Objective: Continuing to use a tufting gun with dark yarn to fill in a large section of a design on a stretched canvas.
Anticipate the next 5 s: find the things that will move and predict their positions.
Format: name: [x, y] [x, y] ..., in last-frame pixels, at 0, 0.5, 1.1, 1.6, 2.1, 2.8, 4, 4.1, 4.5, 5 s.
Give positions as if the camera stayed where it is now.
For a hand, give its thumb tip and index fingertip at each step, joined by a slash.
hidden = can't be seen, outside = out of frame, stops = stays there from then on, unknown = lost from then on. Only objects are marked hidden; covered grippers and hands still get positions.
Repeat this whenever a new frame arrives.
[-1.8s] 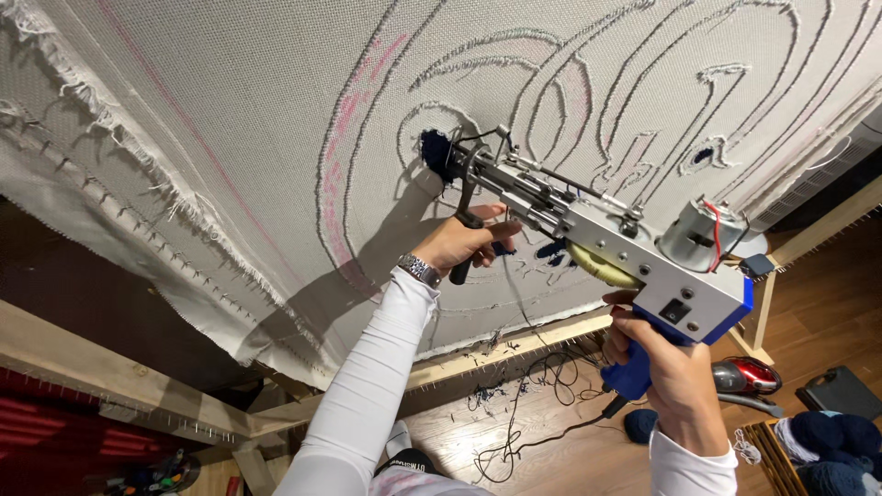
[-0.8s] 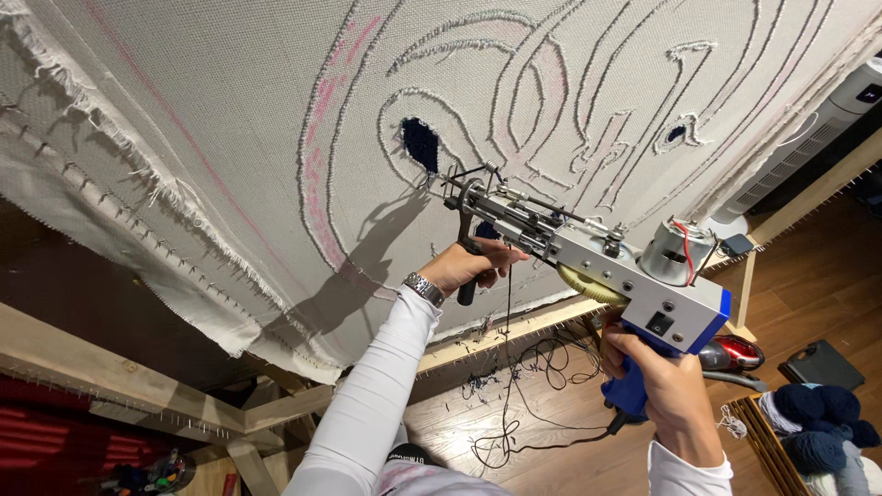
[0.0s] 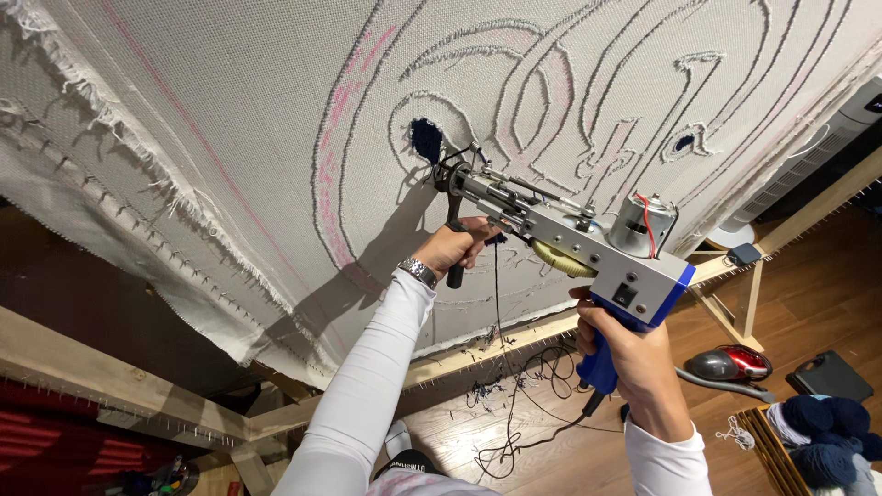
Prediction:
white and blue tufting gun: [579, 248] [588, 242] [601, 236] [635, 270] [631, 293] [596, 270] [604, 236] [607, 238] [633, 272] [633, 294]
strand of dark yarn: [496, 287] [527, 275] [576, 270] [533, 295] [531, 313] [521, 303] [528, 267] [559, 269] [570, 297] [544, 316]
left hand: [497, 229]/[498, 230] [499, 223]/[497, 215] [501, 210]/[502, 200] [533, 240]/[529, 250] [539, 268]/[543, 272] [517, 251]/[510, 262] [506, 210]/[493, 219] [503, 214]/[507, 215] [534, 243]/[516, 253] [537, 274]/[547, 277]
right hand: [574, 309]/[573, 300] [589, 301]/[588, 299] [601, 295]/[594, 290] [637, 333]/[637, 320] [633, 355]/[633, 352] [603, 331]/[609, 331] [603, 295]/[595, 289] [606, 298]/[595, 288] [637, 332]/[633, 328] [634, 356]/[629, 350]

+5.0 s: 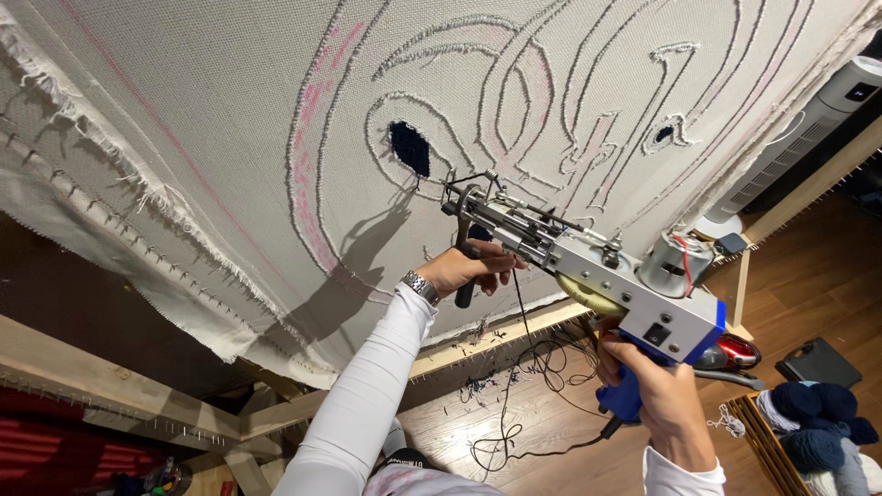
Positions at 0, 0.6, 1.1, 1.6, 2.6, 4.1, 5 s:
white and blue tufting gun: [606, 281] [591, 270] [565, 247] [566, 252] [626, 340] [495, 339] [533, 300]
strand of dark yarn: [521, 306] [513, 300] [508, 283] [510, 284] [542, 329] [644, 206] [440, 320]
left hand: [513, 264]/[524, 267] [496, 264]/[514, 261] [488, 236]/[474, 242] [484, 220]/[473, 236] [522, 282]/[517, 288] [433, 285]/[433, 281] [443, 268]/[440, 271]
right hand: [608, 342]/[603, 336] [592, 329]/[594, 326] [568, 307]/[575, 307] [569, 306]/[576, 305] [699, 415]/[684, 369] [666, 144]/[673, 156] [603, 443]/[570, 360]

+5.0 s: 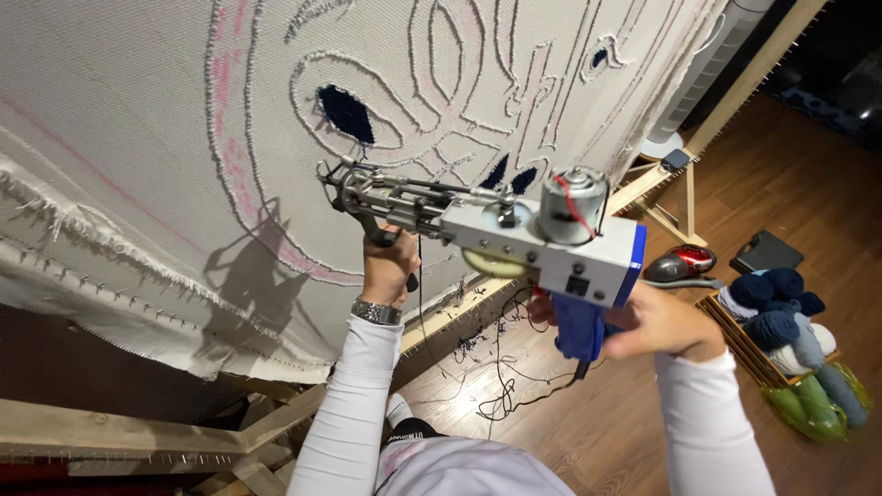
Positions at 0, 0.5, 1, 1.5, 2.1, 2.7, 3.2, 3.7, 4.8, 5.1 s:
white and blue tufting gun: [507, 240] [550, 223] [542, 217] [526, 203] [511, 183] [516, 171] [535, 177] [576, 213] [543, 205] [514, 190]
strand of dark yarn: [420, 282] [433, 271] [445, 268] [429, 261] [417, 248] [443, 233] [430, 238] [459, 268] [445, 263] [425, 251]
left hand: [412, 231]/[410, 235] [451, 213]/[438, 201] [451, 211]/[431, 203] [437, 206]/[420, 201] [427, 186]/[411, 176] [428, 165]/[404, 151] [437, 165]/[420, 158] [472, 201]/[479, 201] [464, 216]/[457, 209] [441, 194]/[426, 181]
right hand: [600, 353]/[554, 286] [555, 280]/[561, 292] [551, 276]/[557, 287] [534, 265]/[532, 265] [519, 243]/[518, 236] [524, 230]/[522, 226] [536, 235]/[541, 245] [581, 263]/[580, 264] [547, 259]/[548, 265] [523, 245]/[520, 240]

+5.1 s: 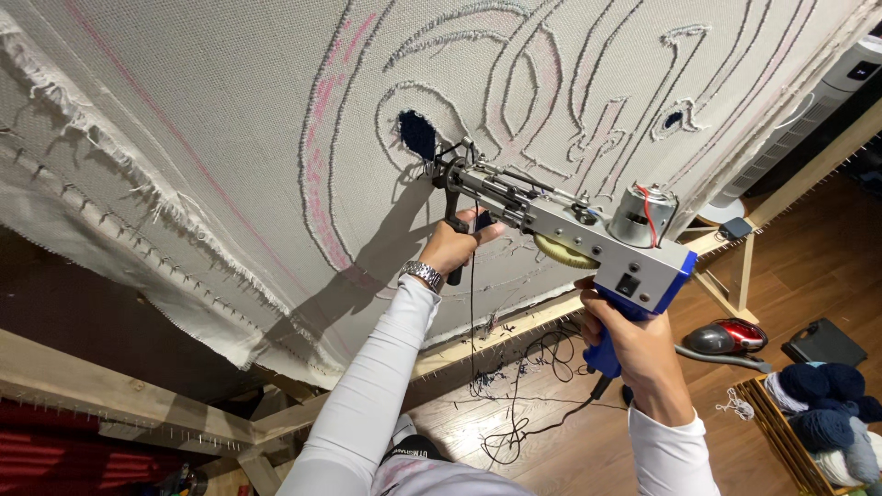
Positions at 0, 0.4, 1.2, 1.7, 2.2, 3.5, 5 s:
white and blue tufting gun: [576, 240] [578, 229] [603, 223] [645, 268] [622, 271] [577, 234] [650, 279]
strand of dark yarn: [473, 282] [480, 277] [519, 263] [532, 292] [514, 300] [495, 265] [549, 300]
left hand: [499, 230]/[484, 214] [498, 213]/[471, 199] [501, 201]/[487, 188] [533, 235]/[533, 245] [530, 255]/[527, 258] [507, 214]/[483, 201] [555, 259]/[561, 260]
right hand: [581, 298]/[578, 293] [581, 288]/[579, 283] [598, 280]/[598, 279] [645, 323]/[638, 308] [626, 329]/[625, 328] [581, 285]/[579, 278] [650, 337]/[653, 330]

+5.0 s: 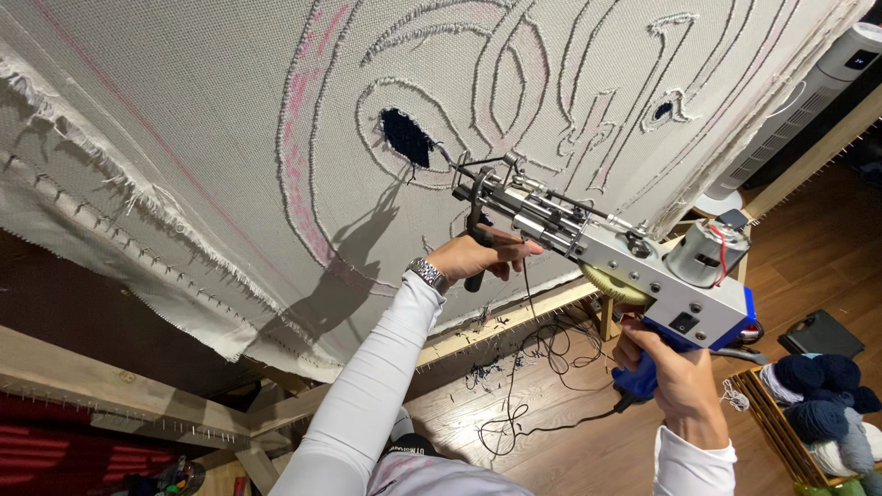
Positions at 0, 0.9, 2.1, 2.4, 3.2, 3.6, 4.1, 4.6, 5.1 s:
white and blue tufting gun: [627, 270] [659, 272] [604, 267] [605, 263] [599, 282] [609, 304] [532, 282] [530, 293] [572, 345]
strand of dark yarn: [528, 292] [547, 270] [505, 292] [509, 290] [510, 304] [511, 370] [657, 363] [616, 189] [512, 353]
left hand: [532, 251]/[540, 252] [428, 145]/[425, 130] [506, 246]/[512, 246] [508, 244]/[514, 244] [502, 245]/[495, 258] [495, 253]/[495, 259] [441, 262]/[446, 267] [440, 274]/[433, 278] [489, 286]/[488, 278]
right hand: [627, 328]/[630, 321] [654, 334]/[651, 334] [607, 324]/[600, 318] [609, 322]/[604, 312] [645, 368]/[603, 331] [497, 336]/[505, 321] [693, 318]/[694, 330] [640, 138]/[627, 131] [507, 278]/[502, 272]

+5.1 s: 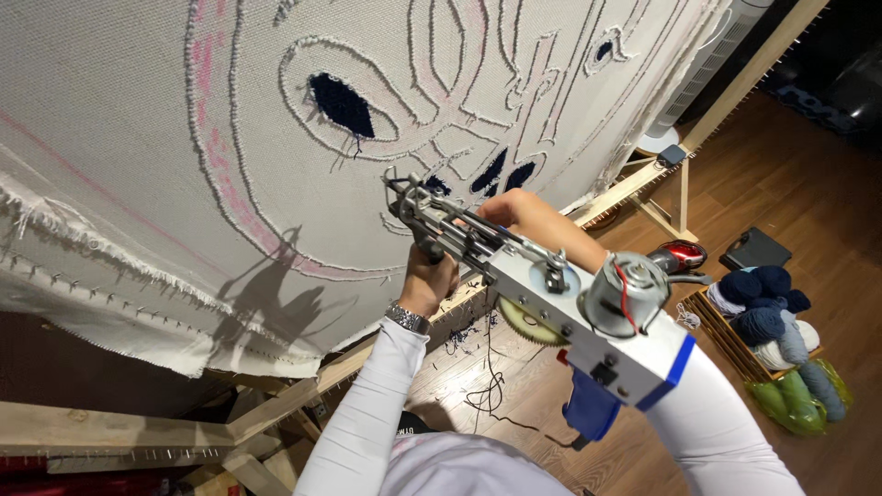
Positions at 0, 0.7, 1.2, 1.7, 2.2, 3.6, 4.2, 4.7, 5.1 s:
white and blue tufting gun: [544, 299] [570, 325] [566, 289] [480, 283] [494, 272] [528, 283] [546, 232] [558, 240] [550, 235]
strand of dark yarn: [488, 317] [498, 296] [475, 307] [651, 278] hidden [436, 309] [441, 285] [439, 275] [441, 275]
left hand: [455, 254]/[453, 246] [480, 254]/[476, 254] [452, 244]/[439, 248] [395, 239]/[397, 258] [398, 248]/[383, 270] [421, 256]/[418, 264] [435, 225]/[438, 249] [455, 212]/[442, 204] [448, 208]/[440, 201]
right hand: [472, 243]/[466, 238] [480, 221]/[468, 213] [486, 356]/[483, 349] [695, 238]/[693, 253] unknown

